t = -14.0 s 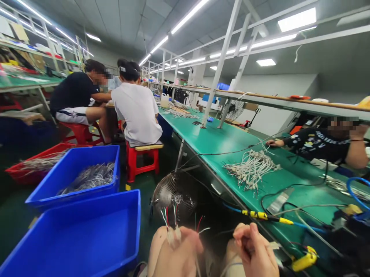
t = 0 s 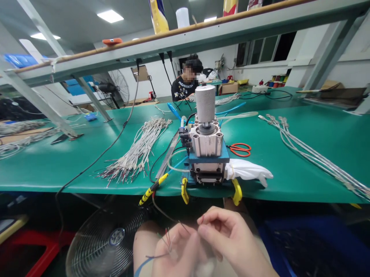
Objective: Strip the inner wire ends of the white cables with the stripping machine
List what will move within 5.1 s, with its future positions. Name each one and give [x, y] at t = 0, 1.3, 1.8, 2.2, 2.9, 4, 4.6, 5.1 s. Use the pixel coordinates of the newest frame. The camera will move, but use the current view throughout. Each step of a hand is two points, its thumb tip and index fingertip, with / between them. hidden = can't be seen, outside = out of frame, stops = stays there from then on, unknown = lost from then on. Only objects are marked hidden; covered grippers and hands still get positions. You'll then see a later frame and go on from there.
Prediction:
bunch of white cables with colored inner wires: [188, 240] hidden [200, 236] [203, 223] [203, 207] [203, 208] [203, 208] [202, 223]
right hand: [197, 227]/[201, 230] [217, 239]/[223, 242] [211, 212]/[216, 223] [204, 220]/[203, 228] [200, 194]/[201, 207] [200, 193]/[203, 205] [200, 195]/[203, 208] [201, 214]/[205, 231]

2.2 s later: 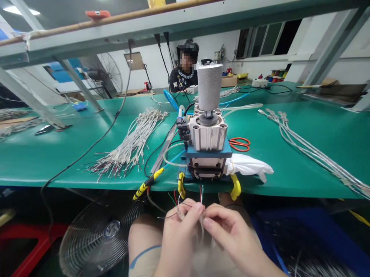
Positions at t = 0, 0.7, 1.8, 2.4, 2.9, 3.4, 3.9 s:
bunch of white cables with colored inner wires: [200, 221] [200, 205] [201, 205] [200, 205] [199, 221] [197, 230] [197, 229]
left hand: [202, 203]/[198, 216] [201, 177]/[195, 192] [201, 176]/[196, 189] [201, 178]/[195, 193] [201, 201]/[199, 207] [200, 213]/[200, 223] [200, 211]/[202, 229]
right hand: [202, 218]/[200, 225] [197, 190]/[199, 204] [198, 190]/[200, 202] [198, 191]/[201, 205] [199, 212]/[203, 229] [203, 230]/[210, 250] [202, 237]/[212, 253]

